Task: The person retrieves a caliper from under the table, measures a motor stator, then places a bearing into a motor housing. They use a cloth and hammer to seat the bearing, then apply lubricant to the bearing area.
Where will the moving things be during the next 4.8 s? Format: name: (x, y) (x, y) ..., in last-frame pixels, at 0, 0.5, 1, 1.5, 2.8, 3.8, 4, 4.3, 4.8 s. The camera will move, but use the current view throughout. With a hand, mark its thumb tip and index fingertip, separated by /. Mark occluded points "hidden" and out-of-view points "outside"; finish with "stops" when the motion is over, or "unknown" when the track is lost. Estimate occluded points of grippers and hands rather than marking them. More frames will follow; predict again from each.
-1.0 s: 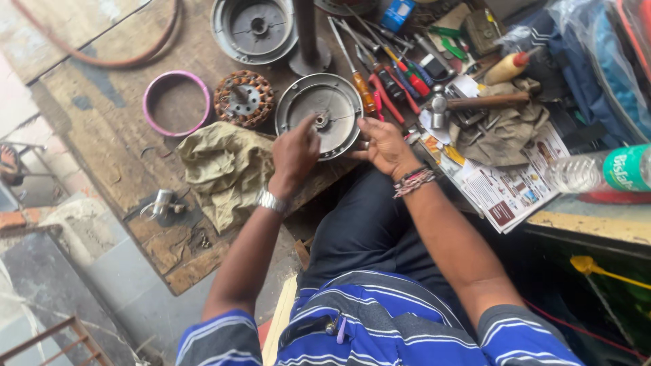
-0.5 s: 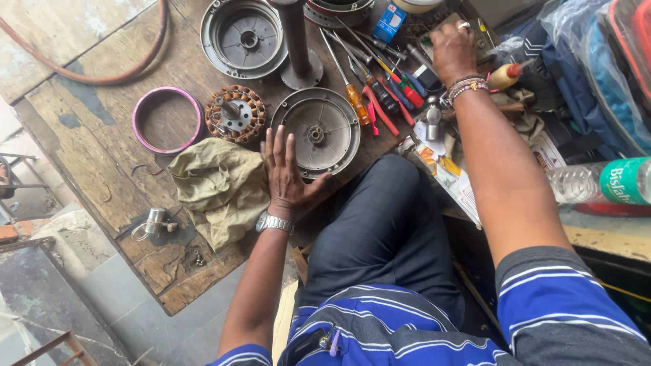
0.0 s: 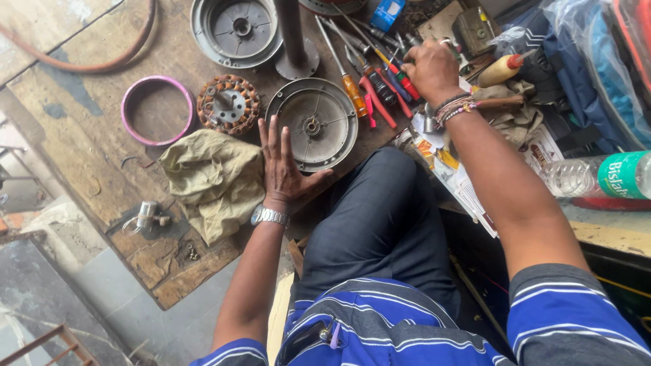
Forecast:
small green-handled screwdriver: hidden hidden (328, 122) (320, 121) (327, 143) (323, 124) (322, 122) (321, 118) (318, 112)
left hand: (333, 171)/(285, 128) (332, 165)/(305, 145) (333, 164)/(299, 154) stops
right hand: (398, 64)/(404, 54) (386, 44)/(390, 37) (332, 131)/(328, 121) (325, 131)/(328, 130) (310, 134)/(314, 134) (329, 131)/(327, 125) (326, 138)/(326, 135) (320, 134)/(321, 133) (317, 110)/(318, 109)

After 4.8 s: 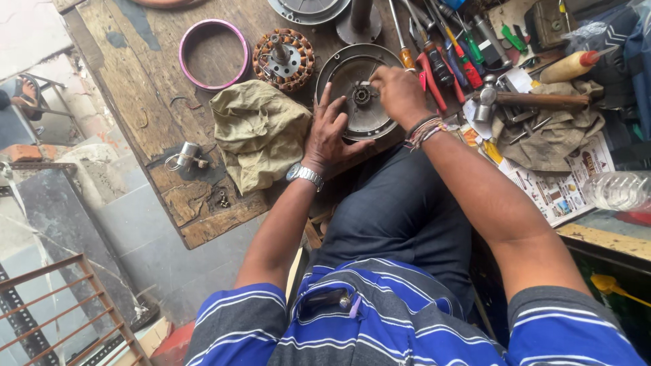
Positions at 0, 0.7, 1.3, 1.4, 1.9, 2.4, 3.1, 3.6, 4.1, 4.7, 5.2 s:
oil squeeze bottle with red cap: (568, 67) (568, 67) (568, 67) (568, 67) (568, 67) (571, 68) (461, 43) (399, 83) (396, 89) (395, 88) (404, 88)
small green-handled screwdriver: (370, 83) (418, 67) (424, 80) (424, 80) (424, 80) (424, 80) (424, 80) hidden hidden hidden hidden
left hand: (371, 139)/(344, 122) (372, 138)/(341, 121) (371, 139)/(339, 122) (371, 139)/(339, 122) (371, 138)/(339, 122) (370, 139)/(340, 123) (374, 138)/(343, 119) (372, 139)/(344, 115) (371, 136)/(344, 108) stops
right hand: (369, 81)/(370, 80) (416, 73)/(417, 55) (464, 24)/(473, 12) (447, 36)/(454, 26) (419, 63)/(419, 54) (559, 70)/(601, 60) (461, 47)/(500, 13) (387, 94)/(413, 65) (383, 99)/(405, 69) (383, 96)/(405, 69) (393, 94)/(415, 68)

